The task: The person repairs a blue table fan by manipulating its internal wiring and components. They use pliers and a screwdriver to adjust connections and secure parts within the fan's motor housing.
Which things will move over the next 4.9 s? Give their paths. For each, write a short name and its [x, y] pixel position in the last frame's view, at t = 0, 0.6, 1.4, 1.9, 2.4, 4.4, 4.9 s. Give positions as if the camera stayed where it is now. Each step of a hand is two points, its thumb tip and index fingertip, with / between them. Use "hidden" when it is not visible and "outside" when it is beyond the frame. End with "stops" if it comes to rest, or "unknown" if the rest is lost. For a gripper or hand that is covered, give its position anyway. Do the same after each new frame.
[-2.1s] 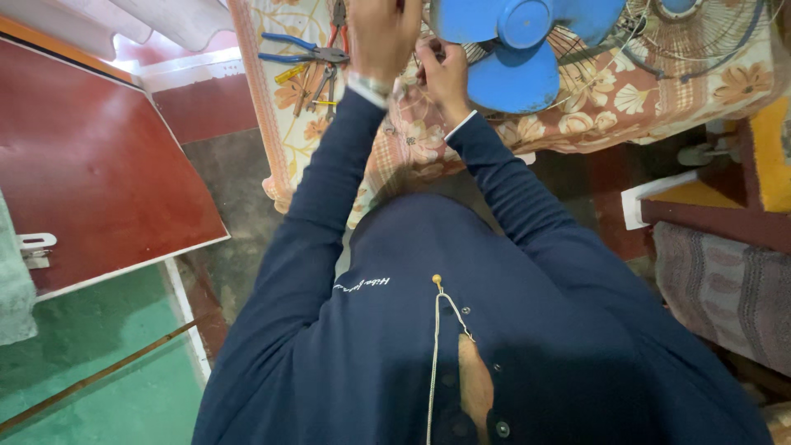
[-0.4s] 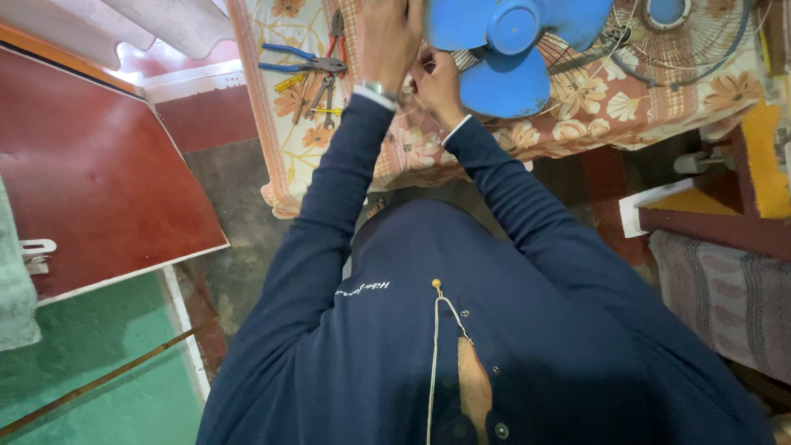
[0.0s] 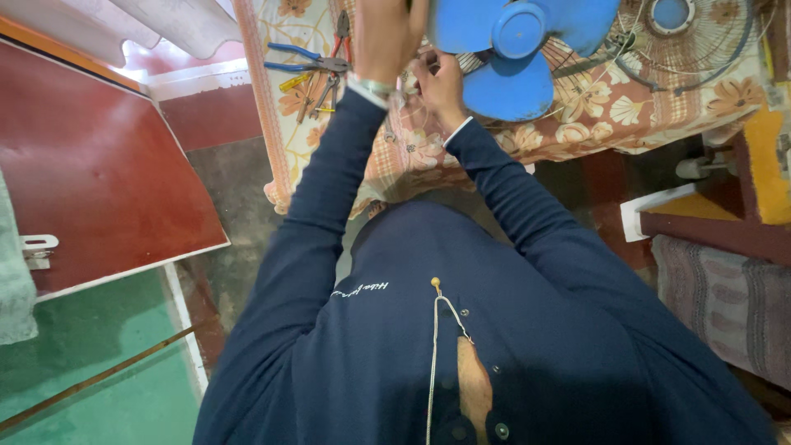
dark metal wrench: hidden [407, 41] [405, 42] [403, 19] hidden hidden hidden
right hand: [413, 62]/[419, 68] [412, 59]/[416, 61] [412, 60]/[416, 61] [411, 61]/[413, 64] [403, 68]/[416, 53] [410, 68]/[422, 58] [411, 64]/[423, 51]

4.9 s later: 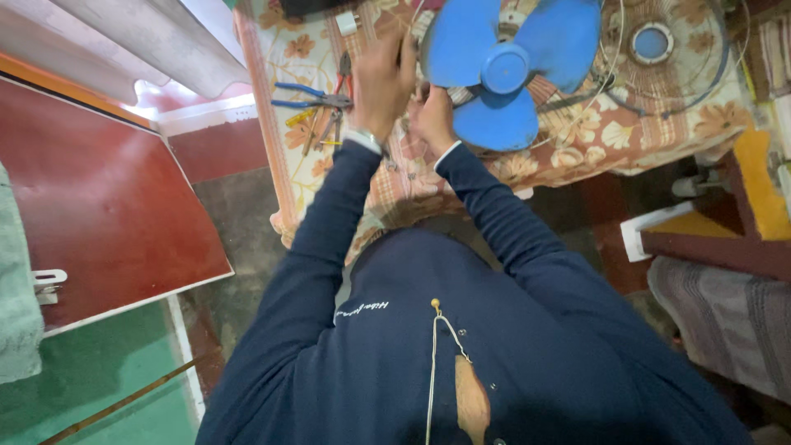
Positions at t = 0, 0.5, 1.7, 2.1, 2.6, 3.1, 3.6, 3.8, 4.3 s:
dark metal wrench: hidden [404, 66] hidden [395, 79] stops
left hand: [408, 45]/[403, 47] [398, 81]/[397, 70] [410, 27]/[402, 27] [391, 89]/[390, 79] [394, 96]/[392, 85] [393, 97]/[391, 85] [395, 101]/[393, 89] stops
right hand: [408, 98]/[420, 86] [406, 93]/[420, 89] [400, 101]/[415, 88] [401, 105]/[413, 105] stops

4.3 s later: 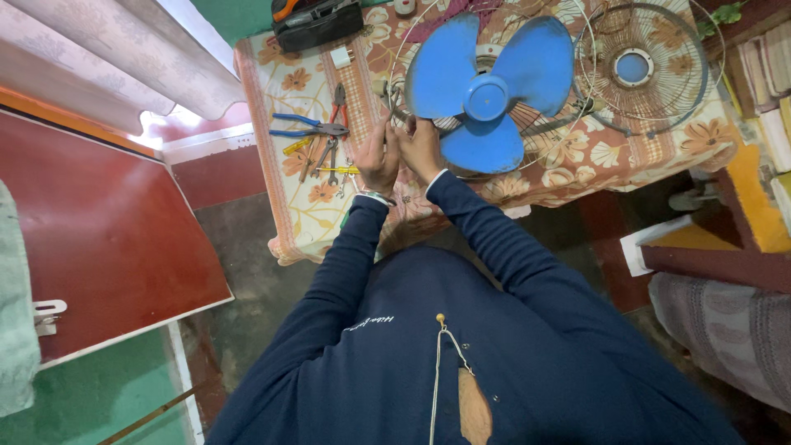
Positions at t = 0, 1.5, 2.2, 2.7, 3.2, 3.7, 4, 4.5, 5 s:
left hand: [390, 127]/[385, 114] [407, 44]/[397, 50] [387, 114]/[385, 106] [392, 118]/[389, 108] [388, 121]/[384, 111] [387, 121]/[385, 108] [396, 123]/[393, 112] [401, 91]/[398, 86] [400, 31]/[391, 26]

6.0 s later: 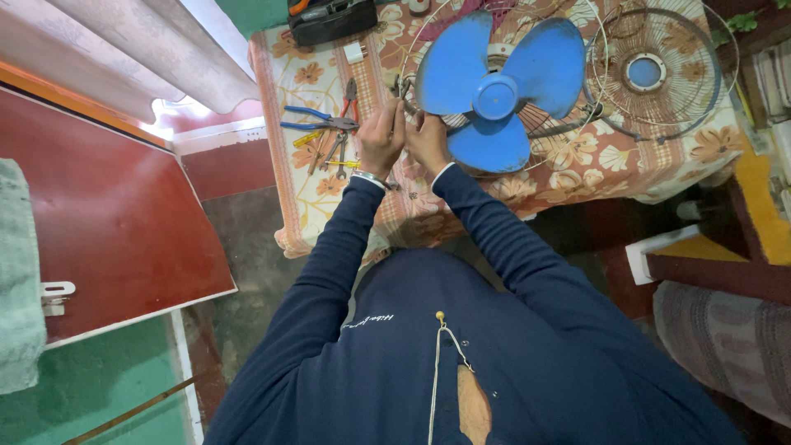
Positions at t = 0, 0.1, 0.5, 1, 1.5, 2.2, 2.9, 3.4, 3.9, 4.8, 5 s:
table fan with blue blades: [494, 98] [494, 98] [496, 99] [507, 101] [512, 100] [510, 108] stops
left hand: [400, 108]/[399, 100] [399, 107]/[397, 99] [401, 105]/[399, 98] [406, 102]/[406, 98] [419, 82]/[411, 92] [421, 46]/[415, 56] [403, 46]/[398, 56] [408, 110]/[403, 103] [409, 113]/[407, 103] [420, 71]/[409, 81] [420, 86]/[413, 91]

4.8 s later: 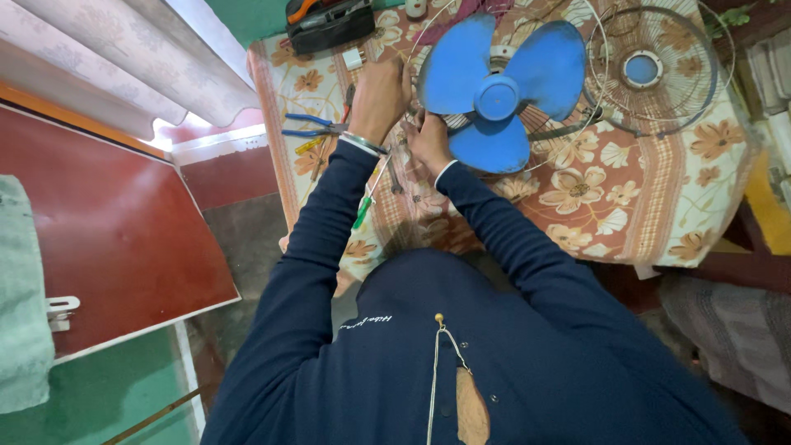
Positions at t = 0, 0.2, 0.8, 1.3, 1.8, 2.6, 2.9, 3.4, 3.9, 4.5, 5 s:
table fan with blue blades: [496, 99] [498, 96] [515, 88] stops
dark metal wrench: hidden hidden [353, 145] [359, 84] stops
left hand: [411, 66]/[400, 76] [411, 80]/[404, 85] [337, 158]/[344, 156] [389, 145]/[374, 134] [407, 142]/[399, 122] [375, 119]/[371, 98] [382, 119]/[382, 114] [379, 120]/[377, 118] [396, 132]/[394, 129] [409, 111]/[405, 99] [410, 111]/[404, 92]
right hand: [404, 124]/[419, 119] [409, 123]/[418, 118] [401, 175]/[395, 167] [422, 155]/[418, 144] [420, 145]/[403, 139] [481, 201]/[475, 202] [457, 195]/[453, 195] [420, 166]/[416, 162] [431, 103]/[433, 94] [422, 112]/[422, 103] [425, 106]/[419, 110]

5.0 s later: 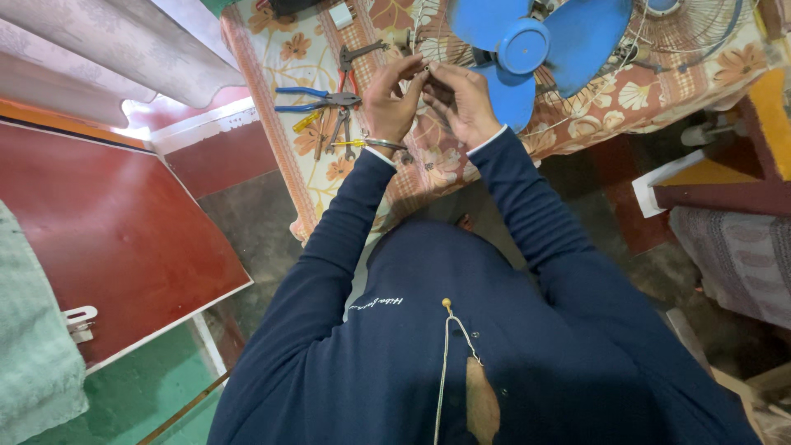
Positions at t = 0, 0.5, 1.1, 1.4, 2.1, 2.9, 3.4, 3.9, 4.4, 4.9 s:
table fan with blue blades: [523, 47] [523, 47] [523, 47] [525, 50] [531, 52] [531, 50] [533, 48] [537, 45] [541, 39] [540, 38]
left hand: [422, 74]/[416, 52] [421, 66]/[416, 54] [421, 73]/[423, 58] [401, 68]/[397, 49] [405, 73]/[398, 43] [405, 76]/[400, 44] [408, 75]/[401, 44] [413, 71]/[405, 39] stops
right hand: [438, 66]/[432, 71] [441, 56]/[443, 52] [431, 64]/[427, 58] [436, 68]/[434, 66] [437, 46]/[436, 41] [436, 47]/[436, 39] [437, 43]/[438, 43] [443, 30]/[438, 41] [450, 35]/[442, 41] [441, 50]/[438, 49]

